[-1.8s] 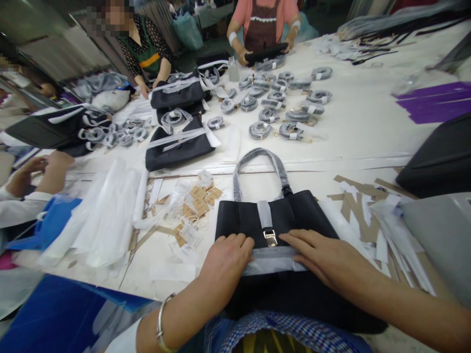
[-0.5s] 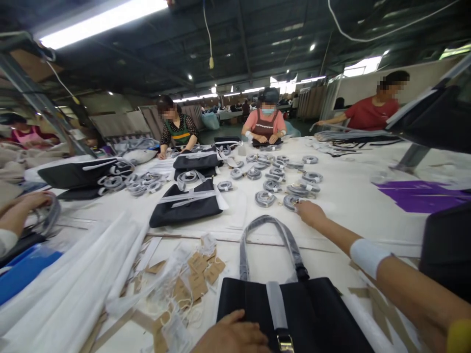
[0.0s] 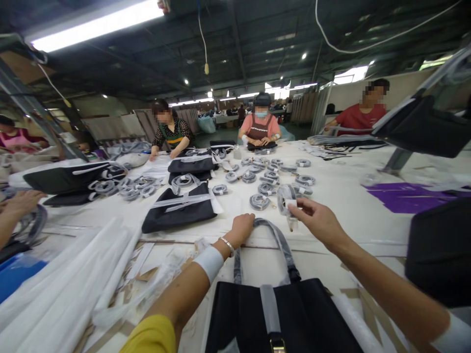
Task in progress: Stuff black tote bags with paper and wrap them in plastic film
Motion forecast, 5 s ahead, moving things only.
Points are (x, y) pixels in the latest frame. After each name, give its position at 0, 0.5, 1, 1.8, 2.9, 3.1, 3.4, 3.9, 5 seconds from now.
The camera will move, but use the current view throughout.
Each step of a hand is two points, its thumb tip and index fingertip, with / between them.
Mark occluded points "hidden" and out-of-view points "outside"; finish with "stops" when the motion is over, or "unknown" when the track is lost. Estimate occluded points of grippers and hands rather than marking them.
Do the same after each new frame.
coiled strap wrapped in film: (287, 201) (301, 211) (304, 215) (307, 265) (345, 325) (352, 327) (366, 317) (320, 323) outside
small white paper strip: hidden hidden hidden hidden hidden hidden hidden (401, 313) outside
left hand: (255, 227)/(254, 222) (256, 225)/(254, 219) (264, 220)/(257, 219) (276, 201)/(259, 204) (343, 303)/(310, 262) (352, 315)/(319, 279) (353, 352)/(323, 289) outside/(296, 281) outside/(325, 318)
right hand: (289, 205)/(290, 204) (305, 224)/(303, 218) (308, 227)/(305, 222) (314, 264)/(295, 254) outside/(332, 309) outside/(327, 308) (371, 351)/(312, 304) (390, 326)/(397, 334) outside/(316, 349)

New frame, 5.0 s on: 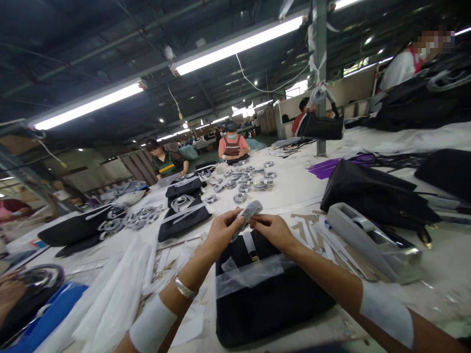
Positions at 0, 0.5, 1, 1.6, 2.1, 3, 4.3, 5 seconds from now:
coiled strap wrapped in film: (248, 214) (251, 216) (250, 218) (252, 217) (254, 219) (253, 220) (247, 229) (246, 230)
left hand: (247, 217)/(247, 210) (246, 222)/(248, 212) (245, 224)/(232, 204) (247, 228)/(244, 224) (242, 227)/(244, 221) (244, 243)/(247, 224) (250, 235)/(245, 230) (249, 235)/(244, 229)
right hand: (250, 222)/(248, 222) (248, 221)/(245, 220) (251, 220)/(245, 222) (248, 228)/(245, 223) (249, 226)/(247, 227) (247, 230)/(247, 230) (393, 236)/(394, 243) (421, 264)/(422, 267)

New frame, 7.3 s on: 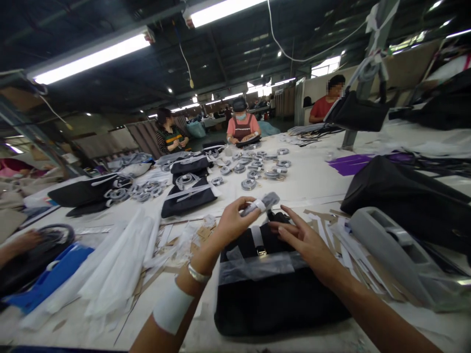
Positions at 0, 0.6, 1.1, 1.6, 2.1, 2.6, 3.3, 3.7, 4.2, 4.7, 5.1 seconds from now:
coiled strap wrapped in film: (260, 205) (251, 200) stops
brown hang tag with string: hidden hidden (217, 235) (217, 234) (211, 200) (235, 212) (245, 218) (250, 218) (261, 212) (264, 211) (263, 221)
left hand: (260, 210)/(259, 203) (238, 218)/(240, 213) (220, 226)/(216, 227) (219, 225)/(217, 225) (206, 184)/(205, 187) (223, 196)/(223, 200) (225, 192)/(228, 190) (228, 199)/(230, 182) (228, 203)/(231, 194) (227, 204)/(230, 197) (244, 214)/(244, 204)
right hand: (278, 227)/(278, 208) (280, 269)/(270, 256) unknown

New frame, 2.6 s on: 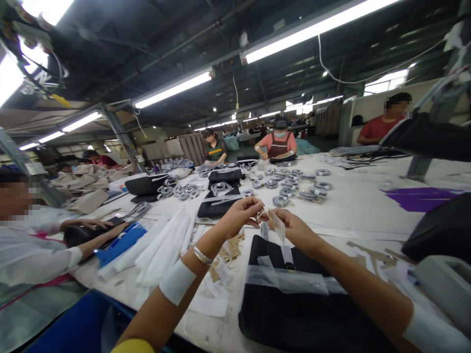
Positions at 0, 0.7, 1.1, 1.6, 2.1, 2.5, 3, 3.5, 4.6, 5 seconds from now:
brown hang tag with string: (274, 222) (283, 229) (287, 231) (300, 227) (303, 226) (302, 235) (300, 242) (299, 244) (293, 242) (302, 233)
left hand: (266, 204)/(263, 208) (269, 201)/(270, 200) (272, 207)/(273, 194) (270, 212)/(271, 205) (269, 212)/(270, 208) (282, 225)/(281, 216) (303, 234)/(297, 226) (294, 230)/(298, 230) (286, 220)/(283, 222) (274, 211)/(270, 214)
right hand: (266, 224)/(261, 215) (287, 226)/(285, 222) (292, 229)/(288, 220) (303, 224)/(298, 223) (318, 229)/(308, 227) (325, 221)/(314, 221) (313, 217)/(301, 214) (313, 216)/(303, 215) (310, 222)/(304, 223) (311, 228)/(306, 229)

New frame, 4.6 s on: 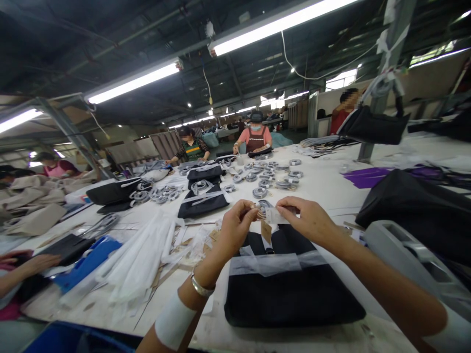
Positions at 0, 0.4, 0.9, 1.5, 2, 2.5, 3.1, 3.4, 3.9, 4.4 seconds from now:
brown hang tag with string: (266, 229) (274, 219) (270, 241) (280, 228) (274, 229) (273, 229) hidden hidden hidden hidden
left hand: (258, 210)/(257, 212) (246, 203)/(244, 206) (247, 202)/(244, 200) (247, 195)/(245, 199) (245, 226)/(246, 226) (241, 222)/(243, 223) (242, 217)/(242, 208) (244, 217)/(245, 206) (244, 217)/(242, 206) (243, 219)/(240, 202)
right hand: (280, 208)/(276, 210) (282, 214)/(279, 215) (272, 229)/(267, 224) (265, 205)/(264, 212) (252, 225)/(254, 227) (249, 224)/(249, 225) (247, 218)/(243, 215) (244, 219)/(241, 203) (246, 216)/(243, 205) (244, 210)/(242, 205)

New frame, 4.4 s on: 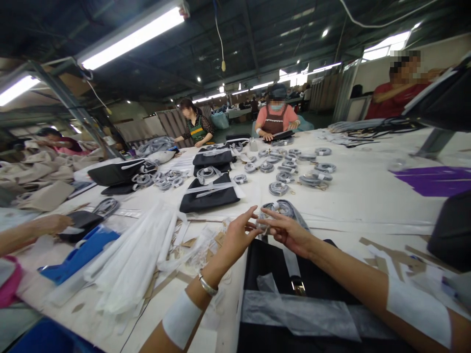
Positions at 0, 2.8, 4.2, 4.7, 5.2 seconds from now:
black tote bag with film strip and gold clasp: (315, 306) (298, 251) hidden (203, 195) (203, 195)
plain black tote bag: (453, 231) (453, 231) (453, 231) outside outside
left hand: (262, 231)/(258, 207) (222, 248)/(218, 229) unknown
right hand: (265, 221)/(260, 210) (368, 258)/(366, 224) (427, 206)/(441, 187) outside unknown

